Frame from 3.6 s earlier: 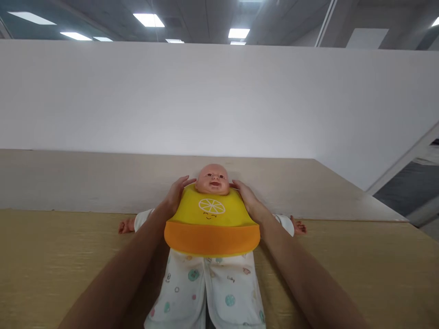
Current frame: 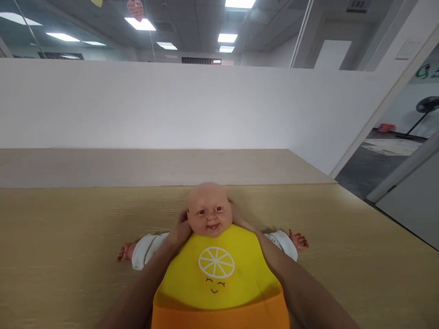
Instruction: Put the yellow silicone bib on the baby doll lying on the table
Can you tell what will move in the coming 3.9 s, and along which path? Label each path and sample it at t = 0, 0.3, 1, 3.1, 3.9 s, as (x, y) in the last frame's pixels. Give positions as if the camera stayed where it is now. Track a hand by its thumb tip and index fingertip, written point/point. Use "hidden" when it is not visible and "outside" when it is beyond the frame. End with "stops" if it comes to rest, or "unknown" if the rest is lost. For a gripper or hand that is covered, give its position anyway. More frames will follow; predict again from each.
yellow silicone bib: (217, 279) (216, 279) (213, 275) (295, 183) (287, 209)
baby doll in white pajamas: (216, 306) (214, 315) (219, 300) stops
left hand: (203, 217)/(204, 211) (200, 214)/(197, 199) (196, 218)/(200, 205) (213, 204)/(223, 199) (220, 205)/(218, 193)

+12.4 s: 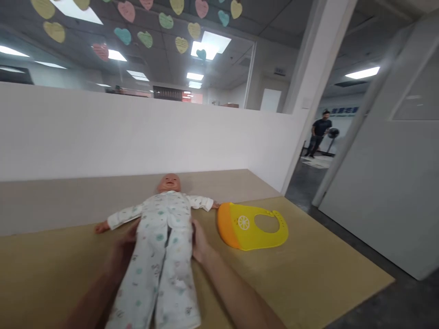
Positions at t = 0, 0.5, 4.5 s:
yellow silicone bib: (250, 227) (250, 227) (163, 224)
left hand: (141, 238)/(147, 218) (135, 244)/(139, 235) (104, 193)/(125, 204)
right hand: (189, 220)/(177, 223) (191, 232)/(183, 224) (179, 176)/(172, 171)

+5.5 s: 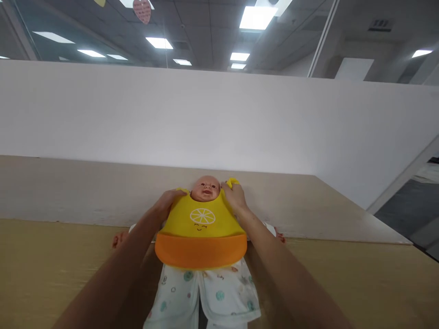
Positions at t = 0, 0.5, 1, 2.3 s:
yellow silicone bib: (202, 226) (203, 230) (206, 236) (207, 239)
baby doll in white pajamas: (204, 272) (204, 272) (210, 274) (212, 277)
left hand: (189, 195)/(190, 196) (189, 196)/(197, 194) (188, 196)/(197, 193) (189, 200)/(180, 182)
right hand: (223, 183)/(224, 192) (222, 194)/(220, 194) (213, 195)/(211, 199) (209, 195)/(203, 194)

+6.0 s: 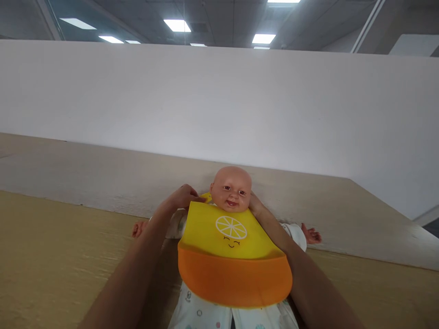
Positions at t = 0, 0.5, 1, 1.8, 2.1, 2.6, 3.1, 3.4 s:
yellow silicone bib: (232, 243) (232, 244) (231, 244) (229, 244) (228, 242) (227, 238) stops
left hand: (209, 204)/(197, 206) (205, 197)/(202, 196) (207, 195)/(211, 191) (214, 189)/(213, 187) (213, 187)/(211, 188) (210, 191)/(211, 193) stops

